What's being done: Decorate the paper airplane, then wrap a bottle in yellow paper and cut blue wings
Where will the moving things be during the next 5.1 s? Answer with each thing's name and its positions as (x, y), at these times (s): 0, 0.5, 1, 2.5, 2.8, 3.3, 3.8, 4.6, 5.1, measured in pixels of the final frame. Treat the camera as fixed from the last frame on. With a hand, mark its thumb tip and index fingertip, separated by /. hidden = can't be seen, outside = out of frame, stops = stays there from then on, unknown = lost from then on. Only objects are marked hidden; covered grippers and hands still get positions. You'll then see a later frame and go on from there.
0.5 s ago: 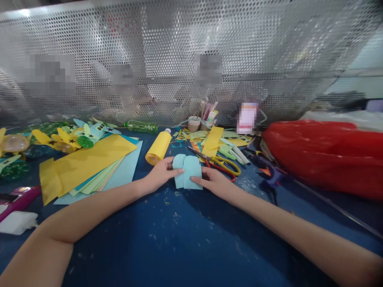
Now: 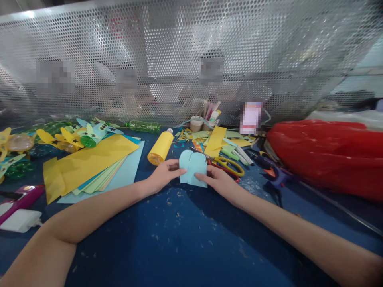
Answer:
light blue paper wing: (185, 165) (181, 167) (183, 169) (183, 146) (184, 148) (181, 147) stops
light blue paper wing: (197, 170) (195, 170) (195, 172) (183, 146) (184, 148) (181, 147) stops
small light blue paper rectangle: hidden hidden hidden hidden hidden hidden (188, 171) (190, 174) (188, 180)
left hand: (190, 170)/(190, 165) (190, 172)/(189, 166) (192, 173)/(190, 169) (176, 145)/(186, 129) (181, 146)/(186, 142) (190, 187)/(195, 178) (185, 167)/(184, 163) (185, 172)/(182, 166) (187, 175)/(186, 173)
right hand: (194, 174)/(189, 171) (193, 174)/(188, 171) (191, 177)/(189, 175) (193, 179)/(197, 184) (196, 172)/(198, 178) (237, 148)/(230, 148) (195, 176)/(195, 174) (197, 172)/(198, 168) (196, 175)/(196, 170)

